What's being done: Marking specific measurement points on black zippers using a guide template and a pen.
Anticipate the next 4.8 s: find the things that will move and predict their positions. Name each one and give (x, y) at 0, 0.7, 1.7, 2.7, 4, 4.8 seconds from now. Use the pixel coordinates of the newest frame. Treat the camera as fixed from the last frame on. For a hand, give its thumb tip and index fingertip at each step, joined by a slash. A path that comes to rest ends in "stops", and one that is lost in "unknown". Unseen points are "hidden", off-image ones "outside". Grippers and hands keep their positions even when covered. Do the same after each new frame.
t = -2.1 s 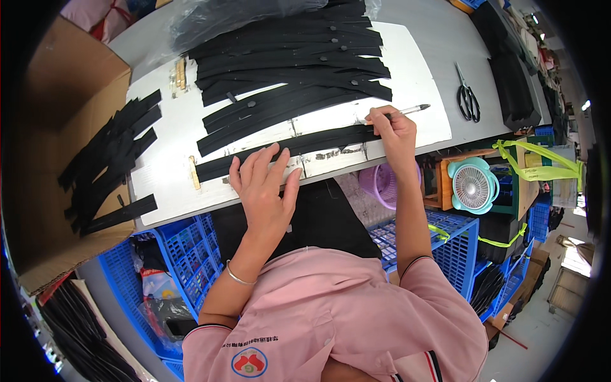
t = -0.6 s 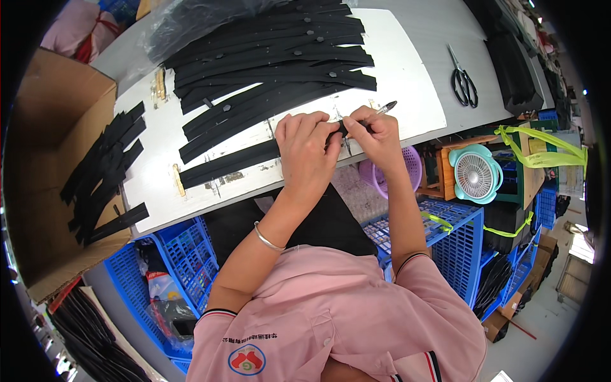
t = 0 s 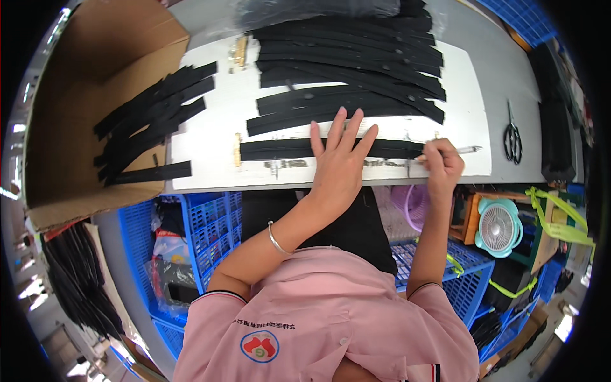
clear ballpoint pen: (453, 152) (457, 148) (397, 194) (431, 184) (321, 139) (390, 138)
black zipper: (334, 148) (339, 103) (333, 99) stops
black zipper: (148, 174) (149, 174) (305, 147) (330, 149) hidden (331, 147)
left hand: (354, 153)/(372, 130) (210, 169)/(222, 134) (367, 167)/(366, 134) (285, 180)/(261, 146) unknown
right hand: (426, 145)/(423, 151) (433, 137)/(430, 140) (390, 164)/(400, 147) (436, 160)/(437, 145) (287, 146)/(291, 145) (362, 130)/(359, 133)

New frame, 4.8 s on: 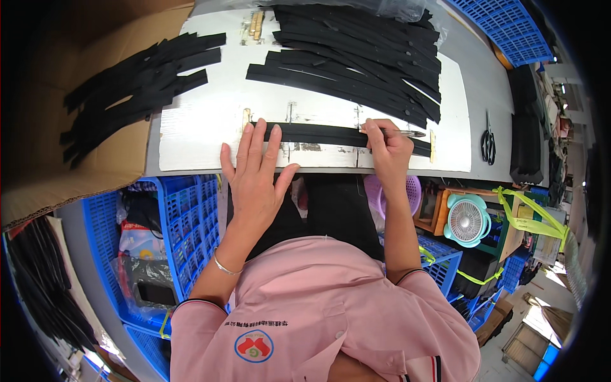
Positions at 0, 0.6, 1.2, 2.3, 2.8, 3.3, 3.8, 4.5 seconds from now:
clear ballpoint pen: (393, 133) (388, 134) (383, 137) (423, 141) (423, 141) (443, 153) (449, 160) (442, 158)
black zipper: (339, 136) (336, 139) (337, 138) (329, 137) (329, 136) (341, 91) (343, 80) (343, 80)
left hand: (294, 169)/(276, 130) (347, 175)/(344, 139) (341, 173)/(343, 139) (394, 150)/(396, 142) (393, 147)/(395, 138) (387, 100)/(396, 66) (289, 39)/(271, 12) (161, 72)/(160, 66)
right hand: (368, 123)/(363, 125) (363, 124)/(360, 129) (358, 135)/(358, 141) (407, 131)/(404, 132) (403, 136)/(400, 141) (425, 139)/(418, 141) (430, 139)/(425, 133) (418, 132)/(414, 123)

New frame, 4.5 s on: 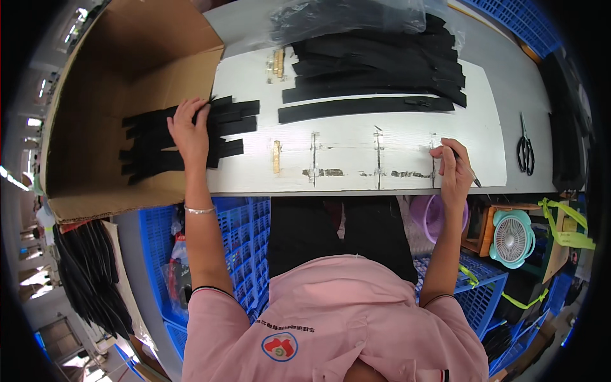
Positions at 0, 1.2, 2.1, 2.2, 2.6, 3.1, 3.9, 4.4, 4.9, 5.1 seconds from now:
clear ballpoint pen: (472, 174) (448, 206) (355, 143) (354, 143) (356, 143) (355, 150) (413, 148) (408, 151) (468, 149) (464, 155)
black zipper: (194, 117) (368, 159) stops
left hand: (206, 108)/(204, 102) (348, 187)/(333, 152) (333, 189)/(312, 155) (334, 188)/(313, 154) (335, 189)/(313, 155) (334, 189)/(312, 154) (374, 198)/(365, 162) (369, 194)/(365, 163) stops
right hand: (445, 149)/(442, 139) (446, 179)/(454, 166) (325, 145)/(326, 145) (323, 147)/(326, 146) (325, 146)/(328, 146) (326, 160)/(327, 160) (387, 143)/(387, 147) (383, 152)/(384, 157) (449, 142)/(442, 143) (442, 146)/(437, 148)

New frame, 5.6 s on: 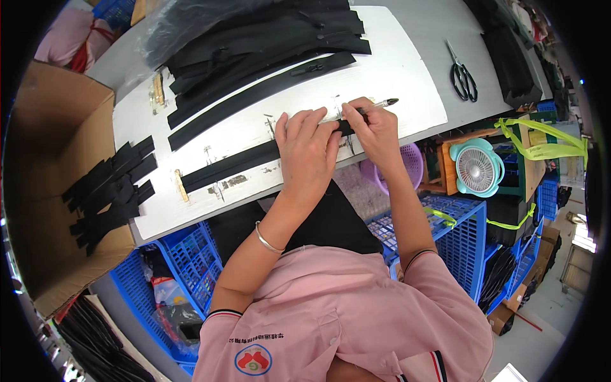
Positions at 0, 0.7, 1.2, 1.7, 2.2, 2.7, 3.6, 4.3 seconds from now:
clear ballpoint pen: (370, 107) (364, 108) (405, 112) (397, 109) (395, 152) (379, 166) (261, 133) (251, 139)
black zipper: (273, 151) (272, 149) (259, 94) stops
black zipper: hidden hidden hidden (110, 181) (213, 152) (273, 147) (267, 149) (263, 153)
left hand: (336, 136)/(334, 126) (333, 138)/(329, 123) (301, 110)/(290, 85) (131, 173)/(125, 160) (285, 146)/(282, 134) (276, 178)/(255, 149) (241, 194)/(210, 171) (243, 193)/(210, 172)
right hand: (345, 108)/(344, 111) (342, 118)/(343, 123) (373, 108)/(368, 111) (364, 106)/(360, 109) (361, 115)/(357, 100) (367, 141)/(371, 121) (226, 150)/(226, 144) (224, 155)/(230, 154)

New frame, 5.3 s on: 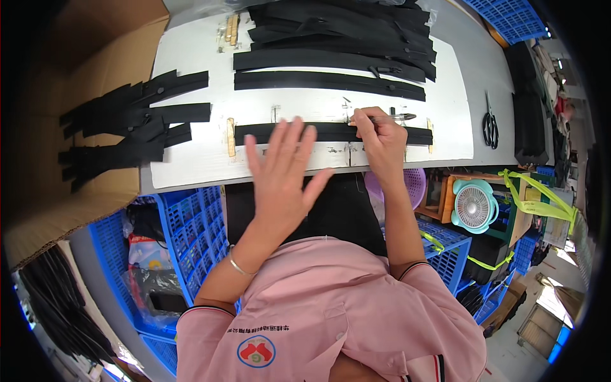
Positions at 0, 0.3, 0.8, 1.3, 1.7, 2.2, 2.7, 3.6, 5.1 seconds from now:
clear ballpoint pen: (387, 117) (381, 122) (391, 126) (431, 124) (419, 124) (420, 127) (451, 142) (416, 120) (371, 130)
black zipper: (334, 132) (332, 132) (329, 133) (327, 133) (319, 135) (317, 134) (323, 131) (320, 95) (338, 99)
black zipper: hidden hidden hidden hidden hidden hidden (143, 113) (288, 129) (331, 135)
left hand: (321, 170)/(304, 129) (338, 168)/(329, 137) (332, 166)/(326, 138) (361, 157)/(360, 137) (391, 140)/(393, 133) (387, 140)/(389, 130) (201, 112)/(203, 85) (342, 157)/(350, 136) (280, 176)/(256, 137)
right hand: (356, 114)/(353, 118) (353, 117)/(351, 121) (357, 131)/(354, 135) (408, 117)/(402, 119) (402, 119)/(399, 120) (399, 128)/(397, 132) (424, 125)/(418, 121) (395, 96)/(405, 91) (310, 127)/(308, 123)

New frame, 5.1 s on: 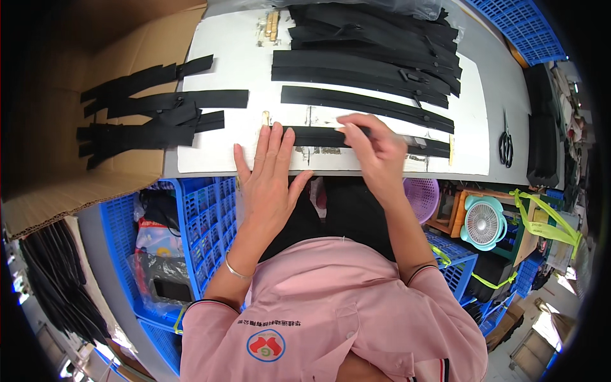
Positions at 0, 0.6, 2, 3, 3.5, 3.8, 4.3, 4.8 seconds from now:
clear ballpoint pen: (401, 138) (348, 124) (405, 130) (461, 141) (446, 139) (439, 137) (442, 144) (442, 147)
left hand: (307, 173)/(289, 133) (314, 173)/(292, 130) (372, 175)/(367, 137) (359, 169)/(361, 140) (414, 152)/(416, 144) stops
right hand: (344, 129)/(341, 125) (316, 122)/(319, 121) (382, 124)/(381, 128) (438, 134)/(431, 136) (428, 132)/(423, 135) (424, 133)/(422, 137) (425, 143)/(422, 147) (424, 145)/(423, 150)

